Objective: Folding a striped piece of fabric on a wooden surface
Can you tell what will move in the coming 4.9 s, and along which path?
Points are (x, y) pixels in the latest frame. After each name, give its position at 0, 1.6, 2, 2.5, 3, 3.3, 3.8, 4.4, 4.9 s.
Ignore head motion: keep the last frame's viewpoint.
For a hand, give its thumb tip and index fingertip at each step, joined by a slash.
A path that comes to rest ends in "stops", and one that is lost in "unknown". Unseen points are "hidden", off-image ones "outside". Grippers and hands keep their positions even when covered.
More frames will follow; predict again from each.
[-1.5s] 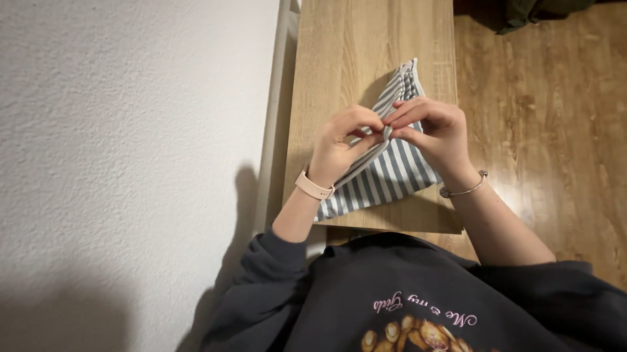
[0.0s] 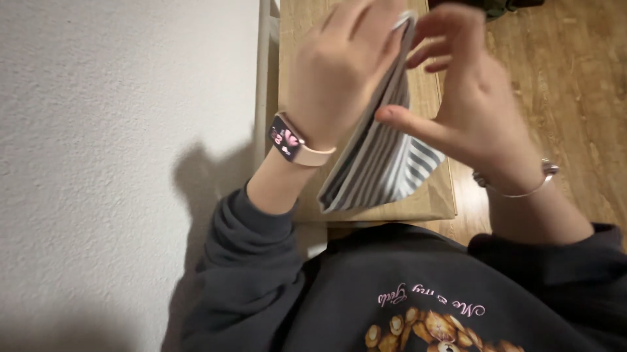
gray and white striped cloth: (384, 147) (382, 40) (370, 130) (367, 141) (366, 141) (365, 138) (373, 147) (367, 145) (368, 145)
left hand: (393, 23)/outside (269, 76)/(268, 68) (319, 205)/(318, 198) (439, 211)/(453, 175) (448, 221)/(469, 183) (448, 220)/(467, 173) (365, 119)/(339, 86) (369, 138)/(343, 102) (402, 162)/(390, 123)
right hand: (375, 120)/(426, 25) (474, 62)/(485, 65) (447, 184)/(446, 189) (402, 139)/(382, 126) (383, 115)/(363, 84) (381, 87)/(371, 55) (362, 117)/(362, 80) (388, 139)/(396, 95) (437, 168)/(441, 127)

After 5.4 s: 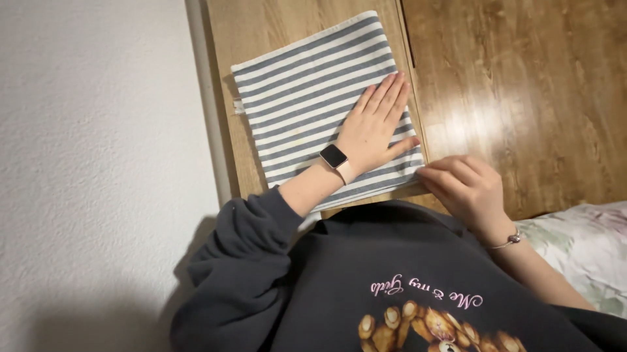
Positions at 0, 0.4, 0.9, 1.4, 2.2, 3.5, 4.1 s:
gray and white striped cloth: (328, 119) (329, 117) (328, 117) (334, 115) (329, 114) (327, 115) (333, 132)
left hand: (423, 143)/(410, 83) (424, 145)/(406, 80) (353, 130)/(336, 93) (319, 78)/(282, 46) (323, 157)/(289, 119) (309, 210)/(300, 175) (281, 217)/(280, 212)
right hand: (423, 181)/(420, 172) (423, 179)/(426, 177) (396, 161)/(391, 123) (312, 85)/(314, 34) (379, 153)/(390, 100) (409, 201)/(389, 161) (426, 189)/(412, 186)

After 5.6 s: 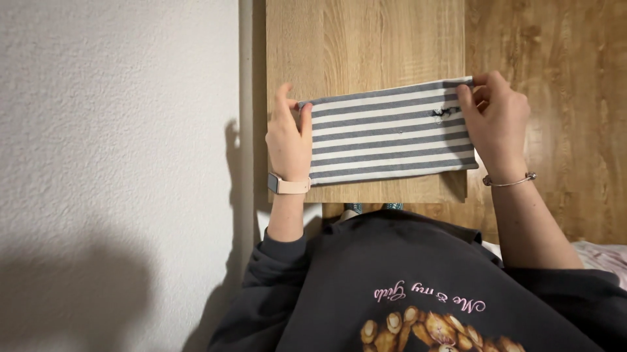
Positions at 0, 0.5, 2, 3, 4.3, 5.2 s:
left hand: (307, 104)/(293, 86) (398, 150)/(374, 102) (384, 149)/(363, 102) (322, 125)/(287, 97) (352, 143)/(322, 106) (355, 135)/(322, 98)
right hand: (463, 87)/(472, 89) (385, 145)/(382, 104) (379, 139)/(394, 89) (423, 124)/(467, 76) (402, 140)/(428, 93) (405, 140)/(428, 88)

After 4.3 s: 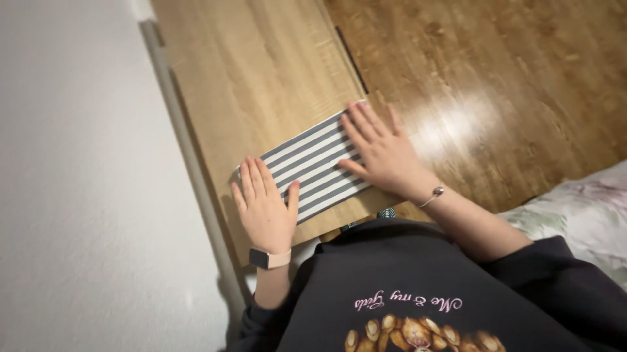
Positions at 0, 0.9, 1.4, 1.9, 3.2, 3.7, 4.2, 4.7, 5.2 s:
gray and white striped cloth: (315, 166) (319, 166) (321, 163) (320, 165) (316, 161) (346, 141) (321, 154) (320, 158) (314, 158)
left hand: (298, 181)/(259, 161) (297, 174)/(257, 154) (271, 181)/(226, 167) (400, 196)/(377, 150) (401, 159)/(379, 147) (390, 151)/(376, 157) (302, 196)/(281, 210) (301, 195)/(280, 216) (317, 157)/(297, 161)
right hand: (336, 163)/(341, 117) (338, 162)/(338, 114) (357, 136)/(372, 91) (387, 113)/(356, 117) (376, 116)/(371, 120) (353, 87)/(329, 70) (285, 135)/(264, 125) (325, 150)/(303, 152) (326, 159)/(296, 165)

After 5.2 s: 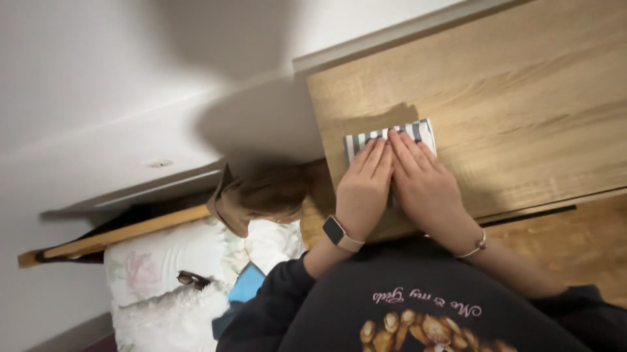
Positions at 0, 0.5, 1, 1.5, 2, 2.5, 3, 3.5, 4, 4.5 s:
left hand: (392, 165)/(391, 145) (392, 174)/(373, 138) (431, 177)/(419, 133) (430, 176)/(422, 131) (428, 176)/(420, 132) (428, 176)/(420, 131) (426, 177)/(418, 132) (428, 179)/(423, 135) (395, 171)/(394, 134) (391, 164)/(377, 127)
right hand: (389, 173)/(386, 144) (387, 174)/(397, 131) (441, 147)/(440, 136) (427, 154)/(435, 138) (420, 149)/(430, 134) (411, 142)/(417, 133) (420, 156)/(422, 127) (423, 145)/(422, 124) (379, 177)/(372, 133) (374, 168)/(388, 122)

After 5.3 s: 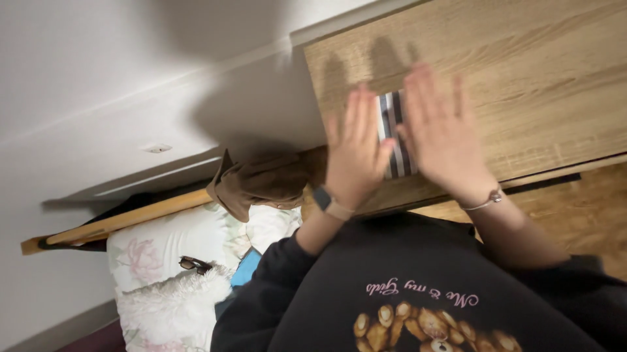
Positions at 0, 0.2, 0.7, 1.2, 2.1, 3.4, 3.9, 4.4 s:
gray and white striped cloth: (392, 134) (395, 131) (391, 133) (393, 130) (398, 132) (427, 241) outside outside
left hand: (392, 138)/(375, 96) (414, 138)/(389, 92) (383, 123)/(356, 89) (408, 124)/(382, 84) (374, 154)/(348, 143) (395, 265)/(393, 258) outside/(540, 351) outside
right hand: (393, 126)/(404, 80) (376, 142)/(383, 98) (387, 127)/(413, 79) (386, 132)/(389, 86) (423, 139)/(447, 119) (465, 267)/(466, 284) outside outside

